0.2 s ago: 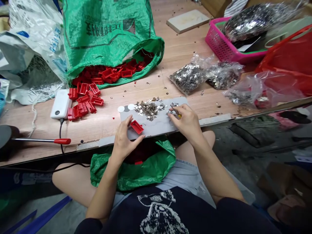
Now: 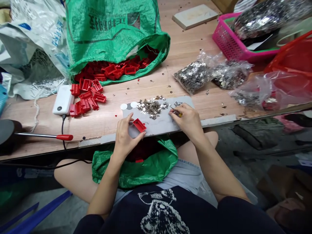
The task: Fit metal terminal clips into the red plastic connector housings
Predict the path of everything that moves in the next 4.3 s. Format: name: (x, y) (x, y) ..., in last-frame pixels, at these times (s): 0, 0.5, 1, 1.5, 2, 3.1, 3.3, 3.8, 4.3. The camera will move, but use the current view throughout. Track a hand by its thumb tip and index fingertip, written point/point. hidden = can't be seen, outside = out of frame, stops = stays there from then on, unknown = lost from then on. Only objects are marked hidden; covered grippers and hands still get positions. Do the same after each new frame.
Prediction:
small yellow-handled screwdriver: (176, 112) (149, 122) (147, 122) (146, 122) (146, 123) (148, 130) stops
left hand: (144, 132)/(134, 113) (143, 135)/(132, 114) (143, 135)/(132, 115) (143, 134)/(133, 116) (143, 134)/(134, 116) (143, 131)/(139, 122) stops
right hand: (171, 112)/(170, 112) (142, 123)/(138, 122) (143, 122)/(139, 124) (143, 122)/(138, 123) (142, 124)/(137, 122) (144, 128)/(140, 125) stops

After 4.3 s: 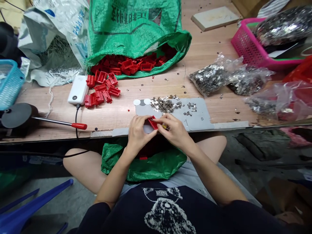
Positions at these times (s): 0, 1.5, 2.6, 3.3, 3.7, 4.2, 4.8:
small yellow-handled screwdriver: (164, 126) (170, 121) (176, 121) (156, 125) (156, 127) (162, 126) (156, 128)
red plastic connector housing: (153, 123) (147, 120) stops
left hand: (154, 127)/(151, 117) (142, 121)/(148, 114) (149, 126)/(146, 111) (147, 126)/(146, 112) (147, 126)/(147, 113) (151, 125)/(151, 122) (149, 126)/(151, 125)
right hand: (159, 124)/(153, 120) (168, 122)/(165, 121) (168, 121)/(167, 122) (151, 125)/(148, 125) (151, 126)/(149, 129) (163, 128)/(158, 123) (156, 130)/(152, 127)

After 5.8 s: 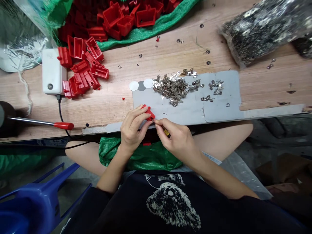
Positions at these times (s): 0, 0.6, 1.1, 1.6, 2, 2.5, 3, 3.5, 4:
small yellow-handled screwdriver: (165, 131) (166, 130) (166, 109) (168, 116) (170, 120) (203, 82) (172, 110) (161, 110) (164, 110)
red plastic connector housing: (99, 72) (99, 72) (99, 72) (101, 80) (147, 108) (147, 111) (151, 113) stops
left hand: (150, 121)/(151, 116) (151, 122)/(151, 117) (149, 124)/(154, 124) (157, 160)/(159, 153) (153, 121)/(145, 102) (154, 121)/(146, 101) (155, 124)/(141, 102) (155, 124)/(142, 104) (156, 123)/(143, 103)
right hand: (157, 127)/(153, 127) (158, 126)/(155, 126) (164, 109)/(164, 103) (102, 85)/(104, 85) (161, 118)/(158, 114) (198, 83)/(194, 84) (161, 111)/(155, 106) (154, 109)/(147, 109) (156, 110)/(149, 105)

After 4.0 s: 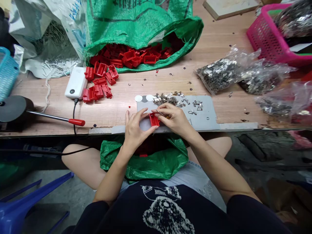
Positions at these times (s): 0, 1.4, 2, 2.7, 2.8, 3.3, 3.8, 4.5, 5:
small yellow-handled screwdriver: (163, 115) (164, 124) (163, 123) (164, 124) (164, 124) (165, 123) (164, 123) (163, 123) (165, 108)
red plastic connector housing: (154, 120) (155, 120) (155, 120) (155, 120) (155, 120) (155, 120) (155, 120) (154, 118) (145, 120)
left hand: (157, 126)/(148, 109) (157, 124)/(152, 115) (156, 123)/(152, 113) (157, 124)/(153, 114) (157, 123)/(153, 114) (156, 123)/(153, 114) (156, 123)/(153, 114) (156, 123)/(153, 114) (153, 125)/(147, 111)
right hand: (157, 114)/(152, 111) (160, 120)/(153, 116) (159, 120)/(154, 119) (160, 120)/(154, 120) (160, 120)/(155, 120) (159, 120)/(154, 119) (160, 120)/(154, 118) (159, 120)/(154, 119) (164, 109)/(161, 108)

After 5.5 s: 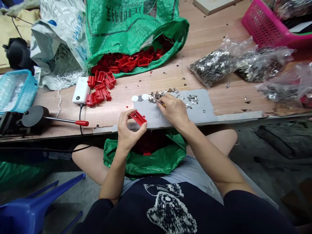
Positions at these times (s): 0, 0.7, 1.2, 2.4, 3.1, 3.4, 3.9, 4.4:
small yellow-handled screwdriver: (161, 103) (166, 114) (169, 114) hidden (157, 123) (162, 126) (162, 127) (159, 120)
red plastic connector housing: (138, 118) (145, 116) (146, 117) (145, 114) (148, 115) stops
left hand: (144, 123)/(137, 111) (153, 121)/(141, 104) (146, 120)/(146, 111) (148, 120)/(143, 106) (151, 120)/(150, 120) (151, 120)/(151, 120) (151, 119)/(151, 113) (151, 122)/(152, 122)
right hand: (159, 103)/(158, 104) (161, 113)/(159, 114) (163, 114)/(163, 115) (151, 120)/(149, 122) (154, 124)/(154, 122) (155, 124)/(154, 123) (155, 125)/(154, 124) (159, 123)/(158, 122)

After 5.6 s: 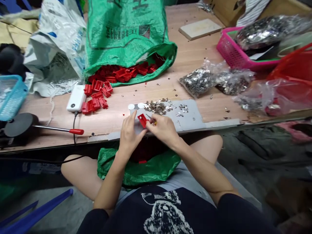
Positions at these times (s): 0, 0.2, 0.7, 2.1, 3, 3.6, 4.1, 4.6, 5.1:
small yellow-handled screwdriver: (152, 120) (172, 119) (184, 111) (156, 130) (153, 128) (173, 125) (184, 112) (185, 106) (184, 105)
left hand: (147, 128)/(137, 110) (145, 129)/(140, 113) (147, 128)/(139, 112) (151, 130)/(144, 118) (148, 127)/(145, 119) (145, 128)/(139, 117) (151, 129)/(143, 112) (152, 125)/(142, 114) (149, 127)/(143, 116)
right hand: (148, 122)/(150, 126) (168, 119)/(165, 119) (177, 111)/(176, 112) (152, 127)/(146, 120) (149, 124)/(144, 120) (168, 121)/(164, 116) (179, 111)/(176, 109) (179, 108)/(177, 107) (177, 107)/(176, 105)

